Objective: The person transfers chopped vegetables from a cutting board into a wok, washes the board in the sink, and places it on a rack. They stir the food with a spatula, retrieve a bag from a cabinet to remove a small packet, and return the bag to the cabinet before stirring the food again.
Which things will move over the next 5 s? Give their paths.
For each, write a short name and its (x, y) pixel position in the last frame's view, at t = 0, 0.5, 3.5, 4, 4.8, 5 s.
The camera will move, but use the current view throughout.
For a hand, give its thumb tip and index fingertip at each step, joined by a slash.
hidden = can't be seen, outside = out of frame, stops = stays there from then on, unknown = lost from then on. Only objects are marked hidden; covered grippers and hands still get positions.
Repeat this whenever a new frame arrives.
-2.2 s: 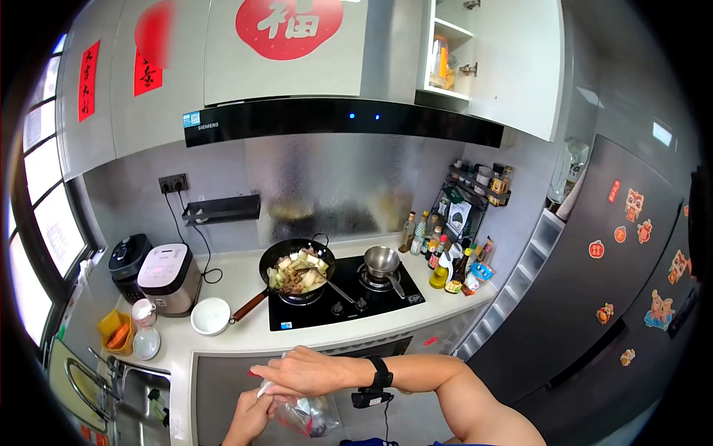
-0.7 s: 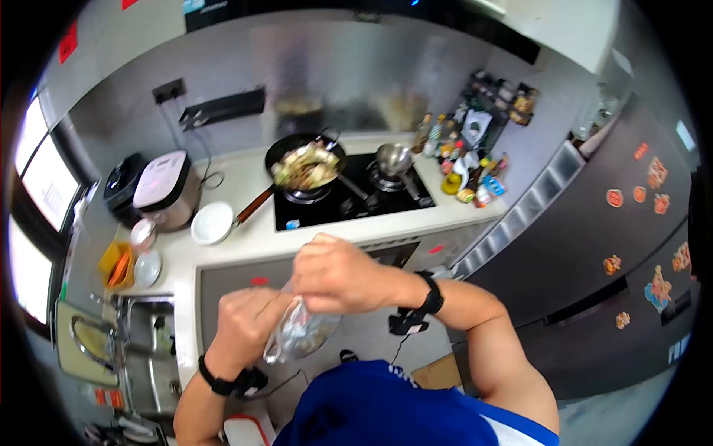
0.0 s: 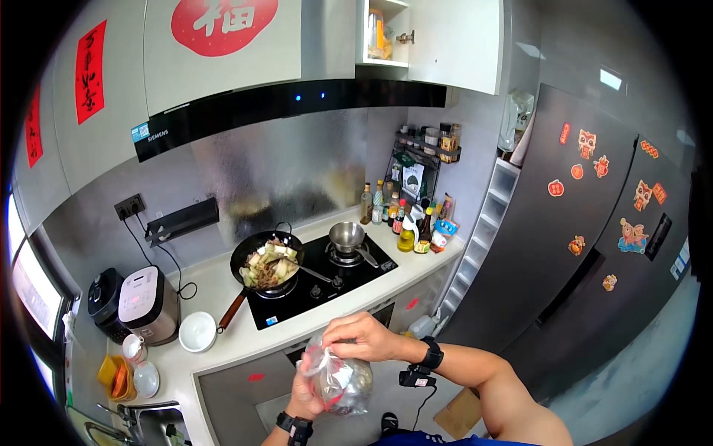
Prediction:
clear plastic bag of packets: (340, 380) (389, 254) hidden outside hidden hidden
white cabinet door with red decoration: (455, 40) (455, 40) (455, 40) (454, 30) (365, 13) (366, 33)
left hand: (299, 355)/(328, 348) (370, 257)/(379, 235) (317, 324)/(321, 322) (307, 372)/(308, 371) (314, 429)/(316, 429) (316, 422)/(316, 423)
right hand: (334, 345)/(326, 341) (430, 288)/(426, 267) outside (514, 63)/(514, 61) (365, 46)/(361, 34) (365, 52)/(357, 42)

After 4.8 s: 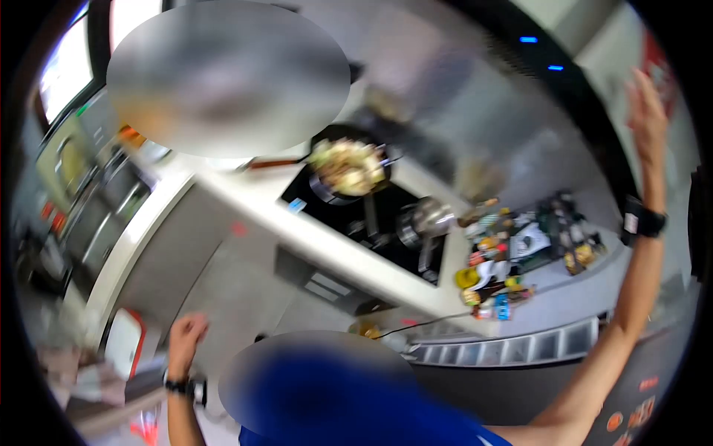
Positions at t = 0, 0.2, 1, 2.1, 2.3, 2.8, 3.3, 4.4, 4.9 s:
white cabinet door with red decoration: (646, 61) (635, 79) hidden hidden hidden hidden hidden (629, 83) (629, 83)
metal spatula: (369, 207) (369, 207) (369, 207) (369, 207) (369, 207) (369, 207) (369, 207) (369, 207) (371, 184)
left hand: (202, 322)/(206, 323) (210, 321)/(212, 320) (237, 295)/(237, 295) (194, 382)/(195, 380) (185, 400)/(188, 397) (169, 427)/(182, 424) (277, 436)/(249, 428) (150, 330)/(156, 332) (204, 217)/(201, 202)
right hand: (630, 84)/(634, 70) (626, 90)/(624, 72) (598, 79)/(594, 63) (346, 362)/(334, 349) (291, 380)/(283, 371) (222, 382)/(217, 373) (204, 373)/(201, 367) (360, 258)/(373, 247) (379, 208)/(383, 200)

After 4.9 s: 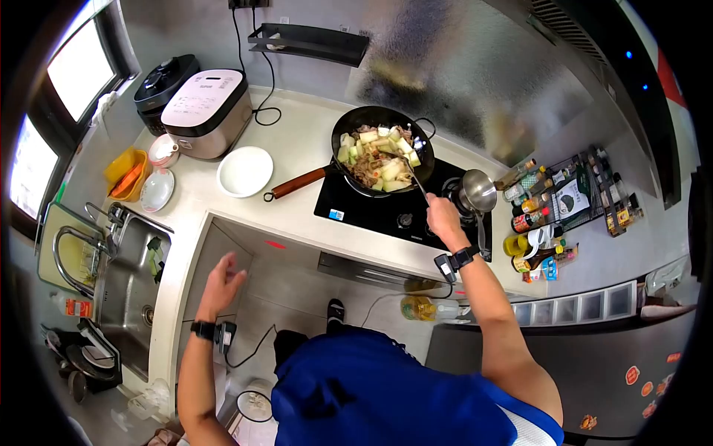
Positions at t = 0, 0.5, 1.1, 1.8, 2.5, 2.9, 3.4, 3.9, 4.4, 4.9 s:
metal spatula: (416, 178) (432, 148) (418, 170) (412, 164) (436, 162) (413, 155) (420, 141) (438, 154) (410, 166) (416, 144)
left hand: (244, 275)/(233, 255) (280, 204)/(272, 180) (288, 196)/(287, 185) (285, 195)/(285, 187) (281, 189)/(280, 179) (280, 189)/(277, 182) (278, 184)/(273, 182) stops
right hand: (432, 208)/(434, 196) (469, 148)/(462, 147) (444, 155)/(436, 156) (428, 173)/(420, 170) (463, 146)/(460, 146) (438, 164)/(434, 160) (455, 159)/(449, 151) (465, 137)/(467, 135) (421, 175)/(429, 175) (448, 162)/(449, 159)

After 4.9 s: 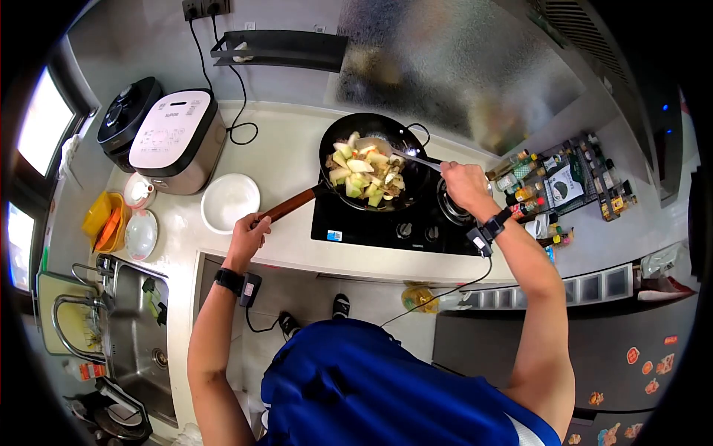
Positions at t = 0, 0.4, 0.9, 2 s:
metal spatula: (414, 158) (395, 172) (408, 152) (425, 190)
left hand: (269, 218)/(270, 219) (269, 218)/(271, 221) (269, 217)/(271, 220) (252, 227)/(245, 223)
right hand: (450, 176)/(451, 173) (446, 188)/(444, 179) (447, 170)/(448, 171) (418, 240)/(414, 232)

